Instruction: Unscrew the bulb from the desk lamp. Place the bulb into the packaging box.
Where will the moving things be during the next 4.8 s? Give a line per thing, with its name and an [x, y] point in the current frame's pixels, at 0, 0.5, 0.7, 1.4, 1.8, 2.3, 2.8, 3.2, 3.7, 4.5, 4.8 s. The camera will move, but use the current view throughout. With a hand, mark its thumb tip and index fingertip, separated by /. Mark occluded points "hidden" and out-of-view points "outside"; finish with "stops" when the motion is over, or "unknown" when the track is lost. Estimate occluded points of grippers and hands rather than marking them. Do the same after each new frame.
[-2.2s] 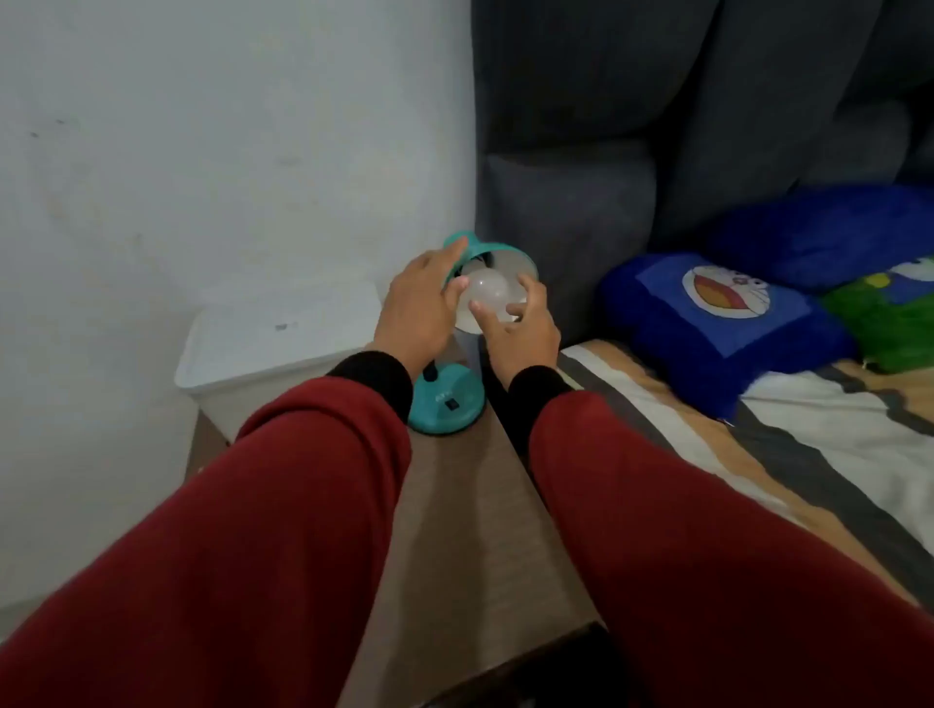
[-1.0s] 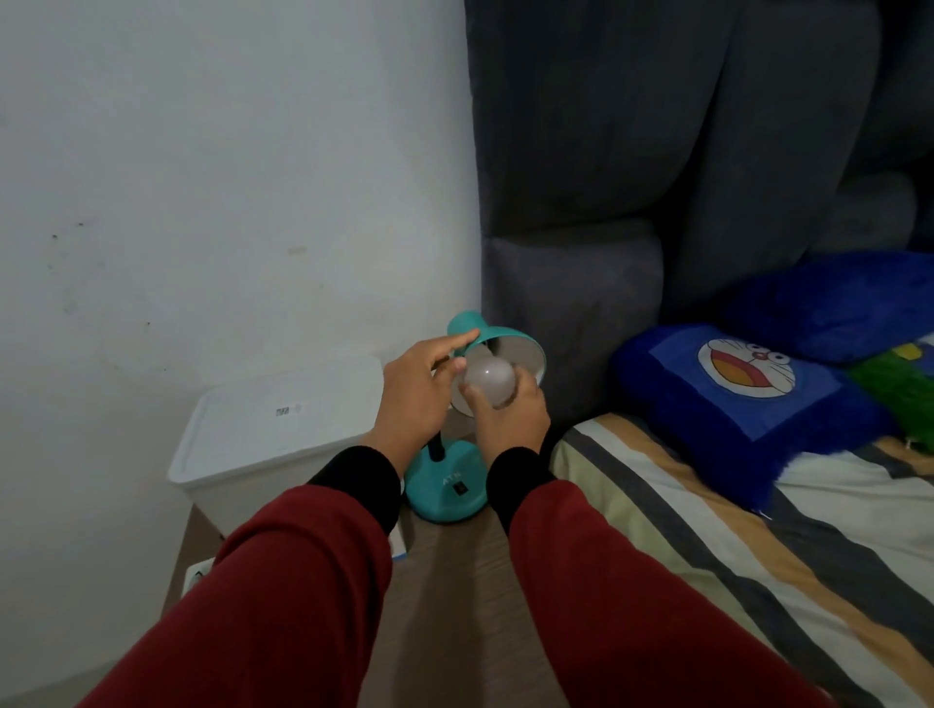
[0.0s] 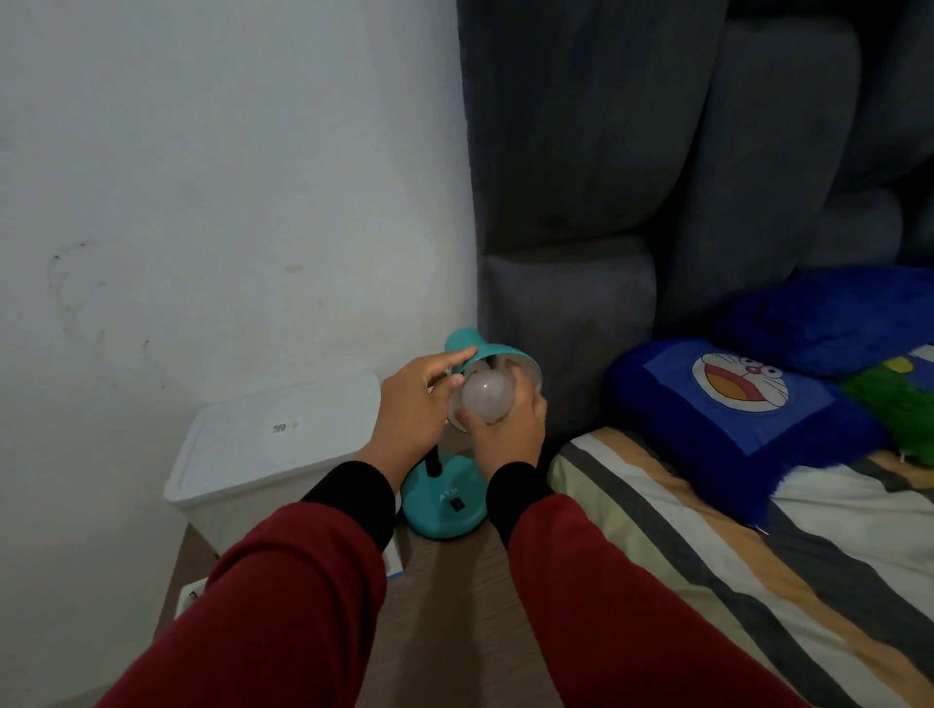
white light bulb (old): [486, 393] [489, 394] [490, 392] [491, 392] [492, 393] [500, 393] [502, 404] [502, 425] [449, 534] [417, 571] [418, 564]
blue and white bulb box: [393, 558] [393, 558] [393, 558] [393, 558] [393, 558] [393, 558] [393, 558] [393, 558] [393, 558] [369, 531] [371, 530]
left hand: [453, 372]/[468, 343] [455, 371]/[469, 343] [456, 370]/[470, 341] [457, 370]/[471, 341] [458, 371]/[472, 342] [460, 372]/[475, 343] [461, 381]/[459, 341] [415, 432]/[403, 403] [365, 530]/[356, 514] [354, 540]/[347, 527] [355, 538]/[341, 516]
right hand: [456, 410]/[509, 362] [463, 409]/[505, 367] [459, 398]/[509, 373] [469, 405]/[508, 368] [460, 400]/[511, 364] [474, 411]/[516, 369] [482, 423]/[518, 370] [483, 452]/[515, 411] [427, 553]/[461, 513] [392, 595]/[422, 551] [397, 579]/[433, 531]

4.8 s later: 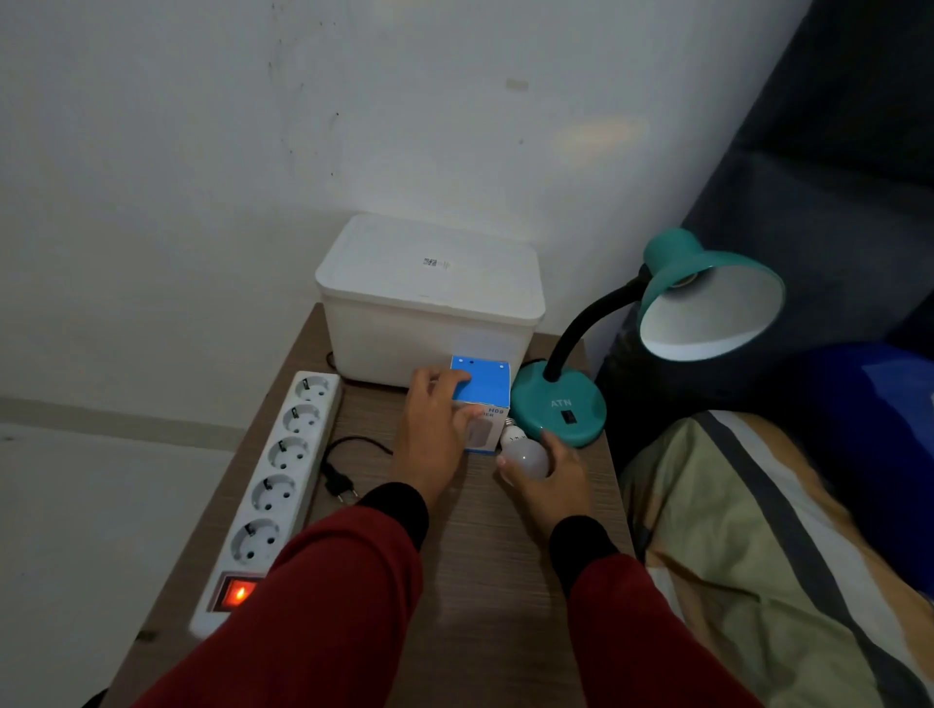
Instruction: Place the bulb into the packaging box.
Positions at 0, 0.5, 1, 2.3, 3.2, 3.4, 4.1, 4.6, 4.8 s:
white light bulb (new): hidden hidden hidden [478, 372] [547, 376] [559, 377] [549, 385] [591, 383] [690, 367]
blue and white bulb box: [480, 401] [484, 400] [480, 400] [481, 398] [484, 401] [482, 404] [479, 406] [483, 406] [486, 420]
left hand: [475, 401]/[465, 374] [476, 400]/[461, 365] [474, 401]/[455, 354] [483, 401]/[465, 310] [481, 411]/[469, 312] [476, 389]/[469, 336] [468, 398]/[476, 390] [478, 381]/[484, 362] [537, 333]/[539, 307]
right hand: [495, 457]/[539, 431] [503, 414]/[528, 377] [495, 419]/[496, 396] [464, 391]/[491, 353] [562, 365]/[562, 342] [572, 344]/[580, 351] [566, 358]/[571, 360] [603, 348]/[614, 351] [686, 368]/[717, 333]

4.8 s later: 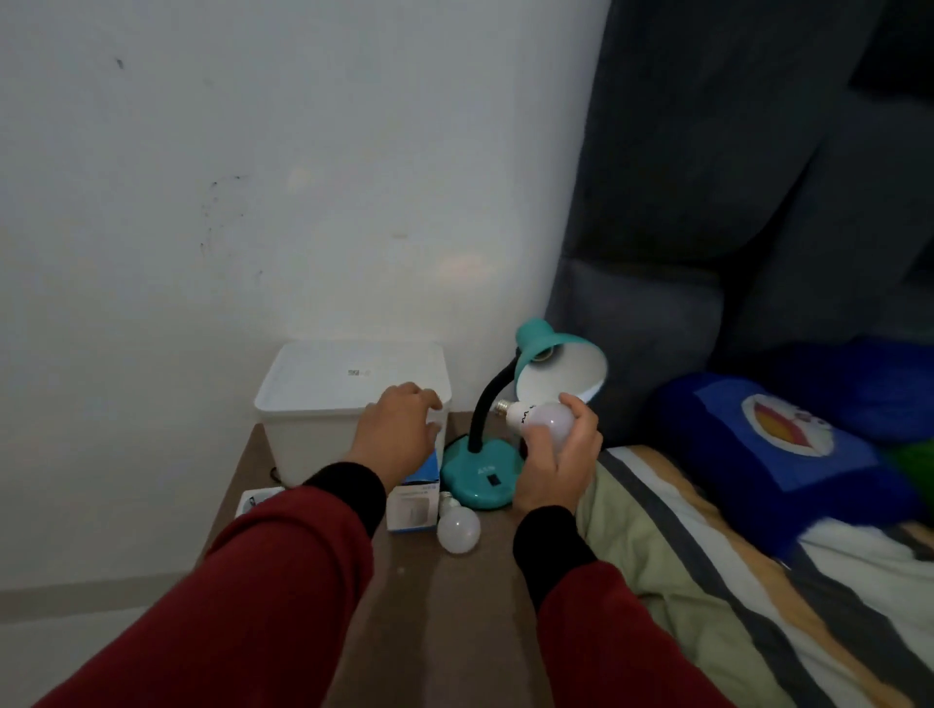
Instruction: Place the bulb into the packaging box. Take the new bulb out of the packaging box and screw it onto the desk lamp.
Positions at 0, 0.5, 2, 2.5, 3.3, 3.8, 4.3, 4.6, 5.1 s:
white light bulb (new): [540, 420] [567, 383] [553, 375] stops
left hand: [439, 416]/[439, 396] [527, 359]/[546, 330] [523, 358]/[544, 331] stops
right hand: [533, 422]/[555, 393] [543, 378]/[589, 362] [534, 372]/[578, 371] [547, 361]/[566, 375] [538, 371]/[577, 360] [544, 367]/[575, 375] [555, 365]/[567, 371] [539, 374]/[567, 375] [553, 366]/[556, 379]

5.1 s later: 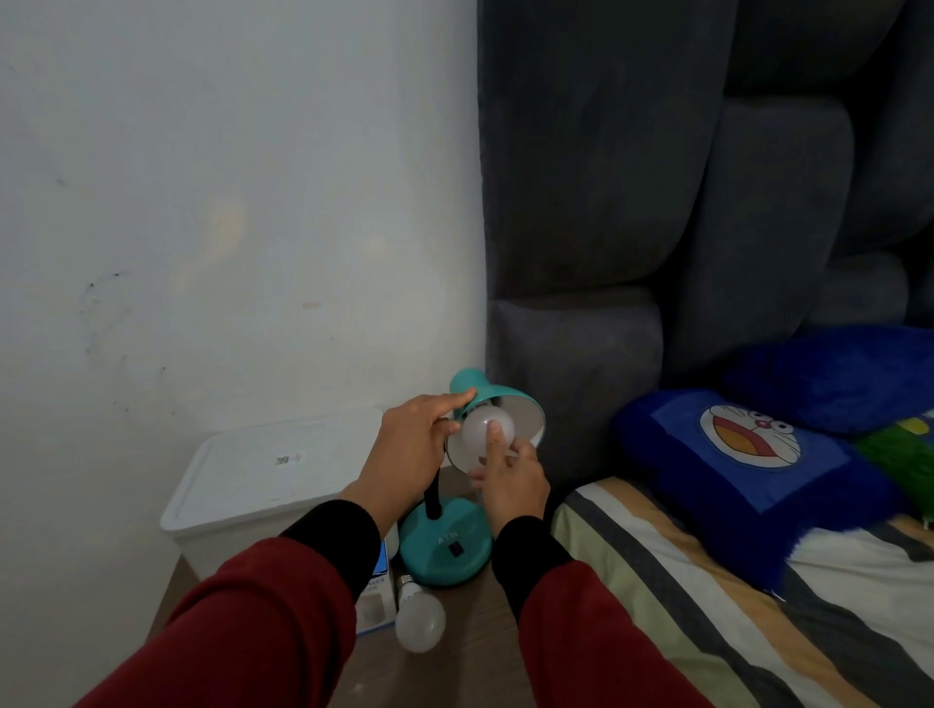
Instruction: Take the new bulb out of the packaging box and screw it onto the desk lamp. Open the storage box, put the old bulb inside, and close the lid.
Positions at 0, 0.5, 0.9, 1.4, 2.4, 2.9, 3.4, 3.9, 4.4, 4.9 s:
white storage box lid: [282, 464] [282, 464] [282, 464] [282, 464] [282, 464] [282, 464] [276, 464] [278, 459] [267, 441] [256, 497]
left hand: [449, 416]/[469, 383] [446, 416]/[468, 384] [447, 416]/[467, 384] [452, 417]/[472, 384] [253, 493]/[232, 486] [204, 523]/[176, 465] [224, 524]/[193, 468] [224, 525]/[206, 476] [209, 488]/[181, 459] [182, 573]/[134, 526]
right hand: [488, 422]/[498, 432] [469, 429]/[508, 414] [476, 425]/[509, 410] [477, 427]/[511, 411] [406, 491]/[448, 462] [328, 498]/[343, 436] [335, 506]/[350, 458] [336, 498]/[353, 453] [321, 469]/[351, 425] [322, 547]/[364, 482]

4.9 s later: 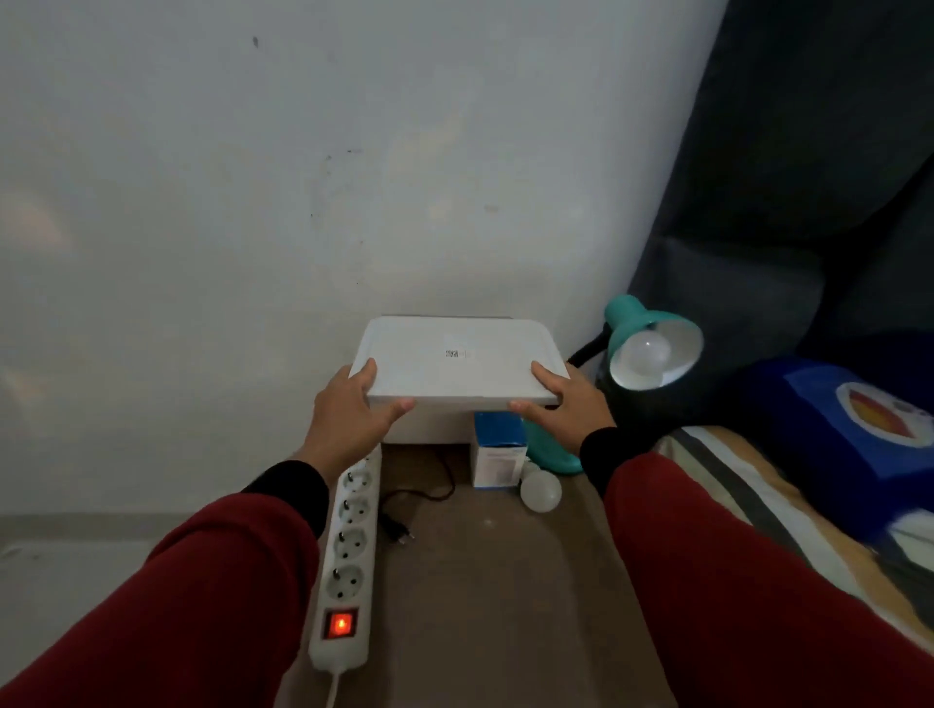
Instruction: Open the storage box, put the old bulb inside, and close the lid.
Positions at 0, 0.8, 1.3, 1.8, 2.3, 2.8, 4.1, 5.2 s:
white light bulb (old): [540, 489] [540, 489] [540, 489] [540, 489] [533, 481] [546, 452] [467, 359] [485, 355]
white storage box lid: [455, 358] [505, 611] [499, 624] stops
left hand: [412, 396]/[369, 356] [458, 682]/[401, 612] outside/[407, 667] [451, 548]/[425, 530] [428, 476]/[410, 472] [418, 454]/[399, 436] [410, 346]/[404, 339] [419, 313]/[394, 306]
right hand: [510, 405]/[535, 367] [576, 688]/[592, 611] [582, 706]/[589, 642] [544, 565]/[565, 534] [515, 499]/[535, 450] [524, 457]/[545, 432] [456, 373]/[463, 354] [518, 346]/[547, 329]

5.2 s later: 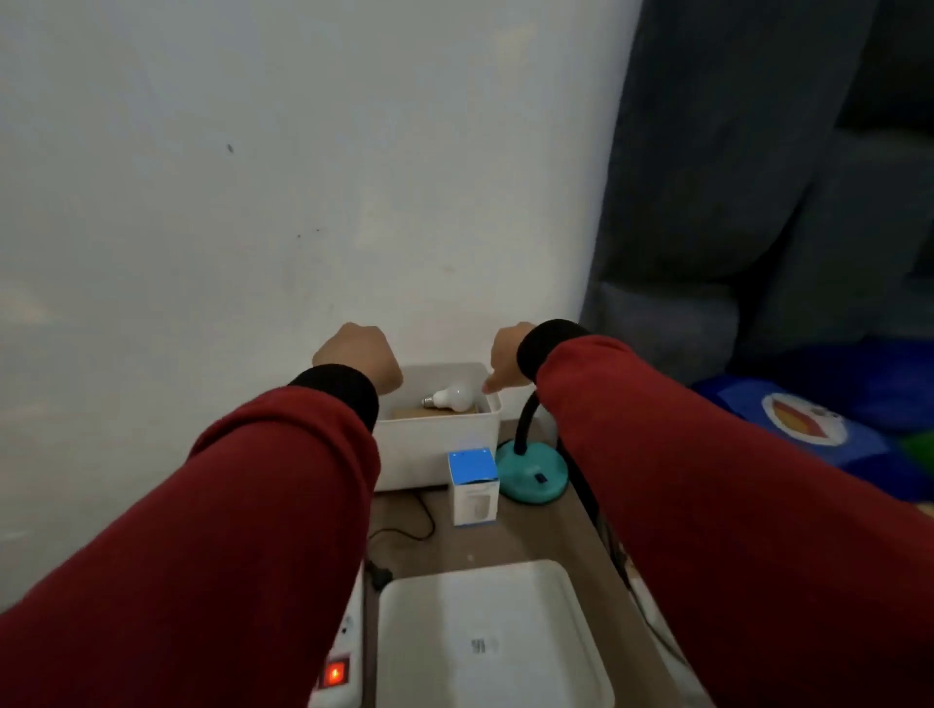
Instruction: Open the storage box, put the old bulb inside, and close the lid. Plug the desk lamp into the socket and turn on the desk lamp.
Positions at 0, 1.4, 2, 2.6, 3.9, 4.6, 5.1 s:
white storage box lid: [485, 645] [494, 628] [441, 433] [421, 385] [418, 388] stops
left hand: [389, 368]/[367, 364] [483, 681]/[425, 626] [421, 466]/[374, 433] [400, 402]/[369, 382] [386, 398]/[356, 394] [331, 428]/[309, 427] [322, 525]/[316, 502]
right hand: [478, 390]/[504, 372] [550, 657]/[570, 590] [486, 455]/[513, 414] [457, 398]/[483, 379] [463, 394]/[481, 389] [430, 422]/[455, 411] [374, 526]/[376, 491]

